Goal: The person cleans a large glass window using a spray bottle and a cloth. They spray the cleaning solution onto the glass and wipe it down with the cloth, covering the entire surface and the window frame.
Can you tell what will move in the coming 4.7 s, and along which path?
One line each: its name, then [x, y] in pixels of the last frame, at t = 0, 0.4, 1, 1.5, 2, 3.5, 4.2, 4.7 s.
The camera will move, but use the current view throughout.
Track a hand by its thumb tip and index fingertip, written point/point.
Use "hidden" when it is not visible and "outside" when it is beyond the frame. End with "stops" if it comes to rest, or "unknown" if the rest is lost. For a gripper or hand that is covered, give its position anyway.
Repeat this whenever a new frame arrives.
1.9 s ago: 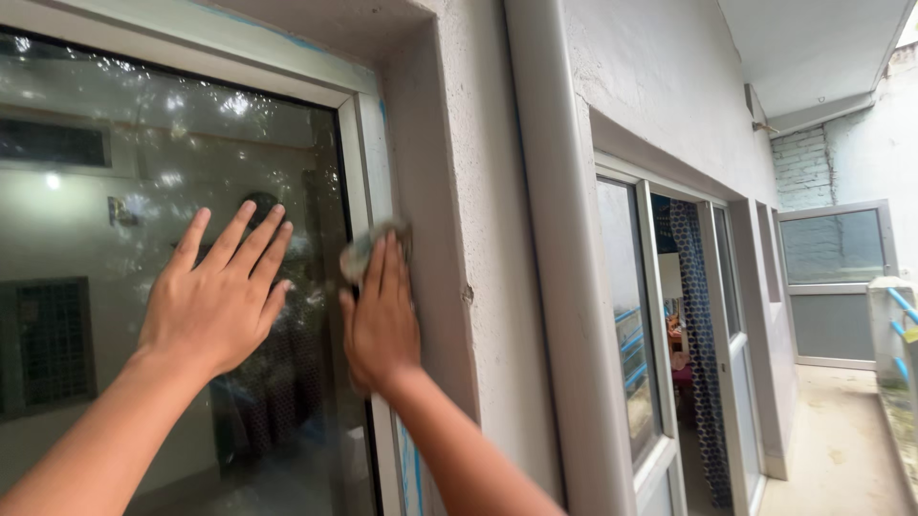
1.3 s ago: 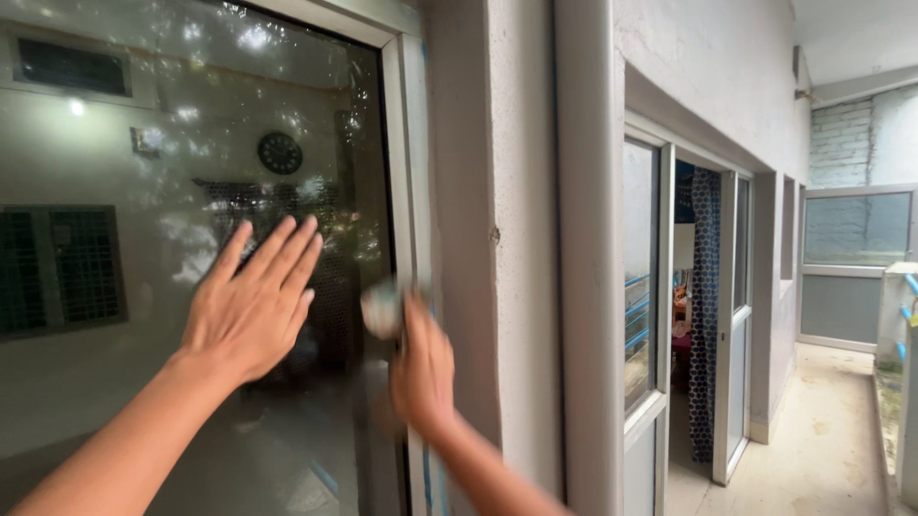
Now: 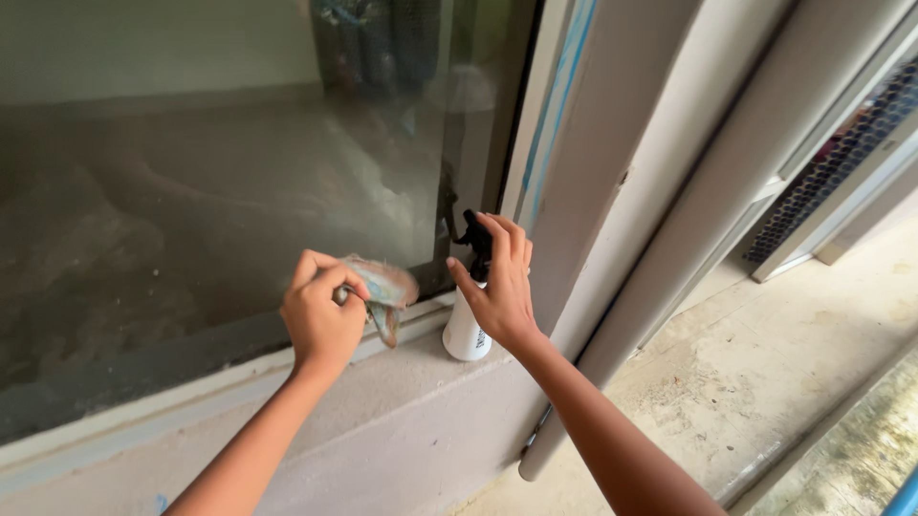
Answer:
patterned cleaning cloth: [380, 290] [393, 320] [398, 366] [398, 376] [369, 439] stops
white spray bottle with black trigger: [468, 305] [467, 307] [457, 320] [453, 352] [464, 273] outside [217, 376] [425, 343]
left hand: [350, 294]/[361, 291] [373, 351]/[384, 334] [355, 383]/[368, 377] [362, 402]/[392, 354] [470, 333]/[445, 201] unknown
right hand: [451, 261]/[480, 212] [447, 280]/[460, 251] [431, 306]/[413, 273] [408, 264]/[426, 241] [448, 131]/[466, 79] outside [163, 270]/[180, 209] [402, 272]/[417, 237]

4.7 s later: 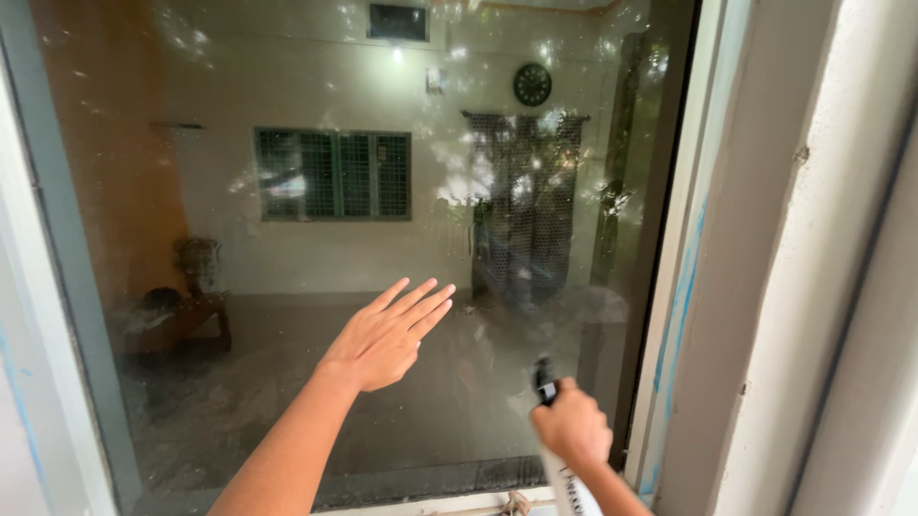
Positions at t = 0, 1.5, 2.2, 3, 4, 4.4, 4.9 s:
white spray bottle with black trigger: [564, 466] [724, 263] [753, 350] [347, 210] [231, 398] [330, 420] [455, 515]
left hand: [416, 344]/[446, 301] [602, 219]/[627, 151] [661, 194]/[682, 131] [219, 170]/[215, 82] outside [210, 325]/[212, 249] outside/[417, 428]
right hand: [549, 414]/[559, 394] [689, 184]/[700, 169] [712, 253]/[738, 251] [288, 157]/[292, 143] [176, 350]/[178, 338] [278, 366]/[278, 332] [417, 490]/[422, 439]

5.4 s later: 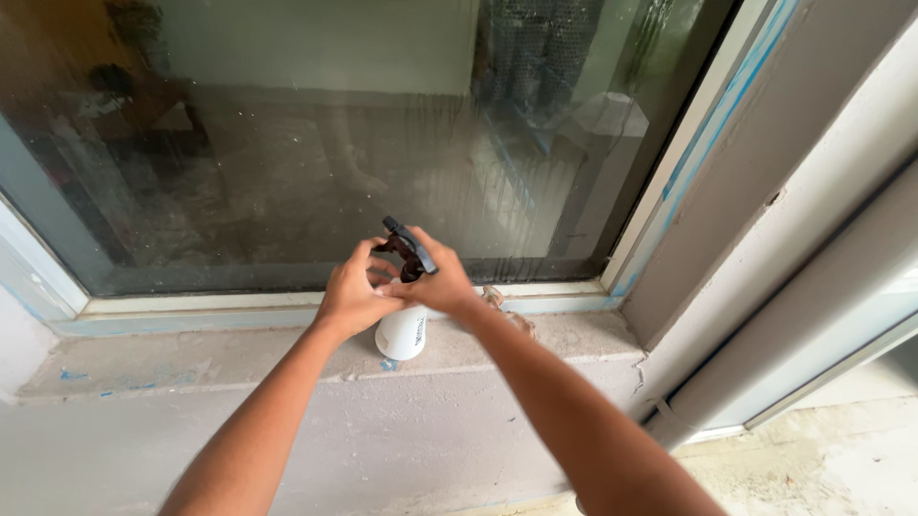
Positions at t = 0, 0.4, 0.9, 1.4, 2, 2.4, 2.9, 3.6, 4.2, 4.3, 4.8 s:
patterned cleaning cloth: [508, 312] [496, 319] [572, 303] [678, 241] [619, 162] outside outside outside outside outside outside
white spray bottle with black trigger: [404, 308] [408, 309] [456, 299] [561, 299] [582, 294] [582, 294] hidden hidden hidden hidden hidden
left hand: [412, 302]/[384, 239] [408, 302]/[345, 260] [471, 321]/[438, 288] [572, 324]/[539, 294] [498, 178]/[512, 174] outside/[390, 10] outside outside outside outside outside
right hand: [375, 292]/[392, 230] [494, 332]/[487, 298] [577, 270]/[590, 276] [696, 204]/[695, 228] [592, 94]/[610, 131] outside/[481, 2] outside outside outside outside outside

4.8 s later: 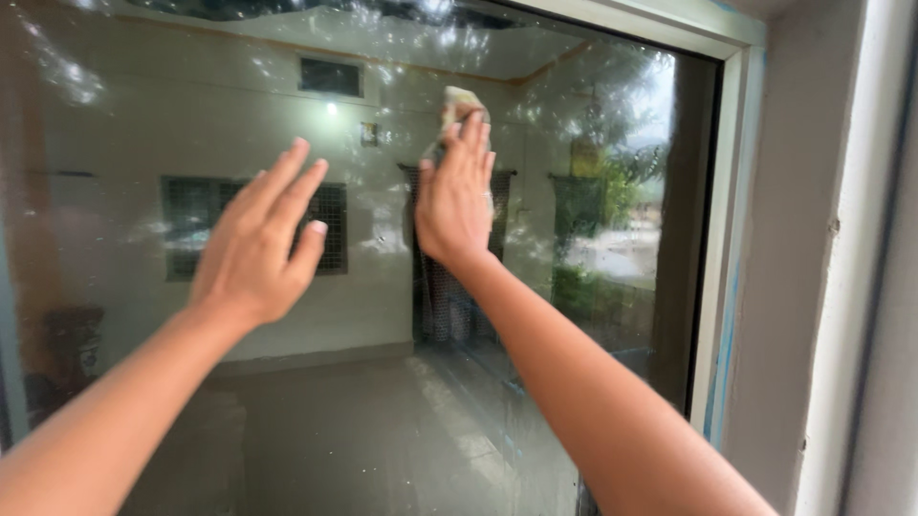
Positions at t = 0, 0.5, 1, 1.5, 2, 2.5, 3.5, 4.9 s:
patterned cleaning cloth: [459, 126] [382, 268] [429, 147] [472, 190] [408, 102] [519, 138] [514, 140] [599, 115]
left hand: [319, 225]/[319, 161] [248, 245]/[234, 169] [248, 241]/[238, 166] [245, 243]/[248, 179] [257, 194]/[238, 127] [252, 203]/[234, 138] [240, 195]/[219, 129] [226, 198]/[203, 126]
right hand: [428, 158]/[450, 131] [407, 306]/[390, 284] [426, 192]/[409, 113] [464, 235]/[454, 182] [377, 146]/[387, 76] [489, 178]/[500, 121] [473, 172]/[505, 114] [549, 131]/[597, 96]

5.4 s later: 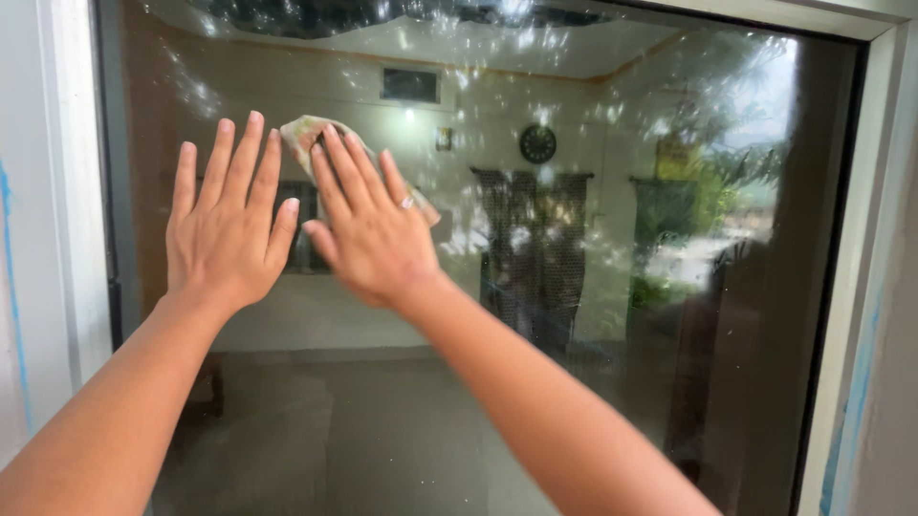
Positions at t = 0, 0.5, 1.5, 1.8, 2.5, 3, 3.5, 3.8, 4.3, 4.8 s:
patterned cleaning cloth: [341, 158] [776, 188] [837, 132] [657, 122] [755, 76] [679, 252] [824, 147] [809, 249] [679, 244] [707, 252]
left hand: [294, 203]/[274, 133] [384, 195]/[369, 123] [492, 193]/[477, 122] [575, 153]/[561, 88] [580, 157]/[566, 96] [604, 191]/[607, 124] [647, 213]/[647, 144] [647, 204]/[648, 139] [658, 202]/[663, 141] [660, 208]/[666, 147]
right hand: [306, 225]/[317, 143] [728, 200]/[785, 173] [769, 143]/[840, 113] [618, 165]/[652, 102] [742, 108]/[771, 26] [681, 294]/[661, 248] [790, 176]/[822, 132] [777, 272]/[818, 233] [675, 292]/[684, 235] [679, 313]/[699, 241]

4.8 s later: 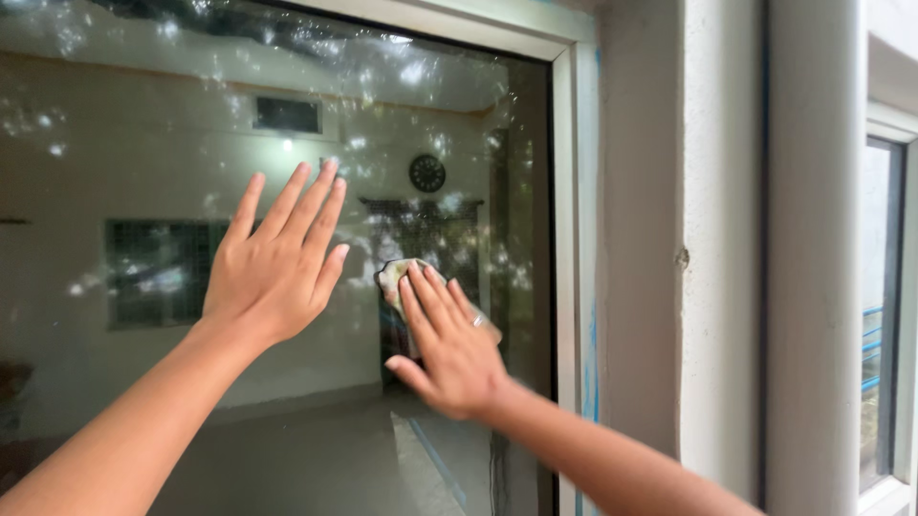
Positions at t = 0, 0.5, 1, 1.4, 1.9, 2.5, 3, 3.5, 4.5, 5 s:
patterned cleaning cloth: [416, 291] [367, 208] [506, 239] [489, 285] [482, 260] [32, 345] [487, 205] [46, 120] outside outside
left hand: [343, 248]/[338, 180] [305, 236]/[284, 164] [304, 268]/[302, 206] [303, 266]/[301, 201] [310, 300]/[302, 212] outside outside outside outside outside
right hand: [389, 362]/[408, 279] [317, 284]/[354, 198] [458, 274]/[506, 216] [460, 339]/[485, 274] [451, 309]/[481, 243] outside [449, 214]/[500, 179] outside/[10, 78] outside outside

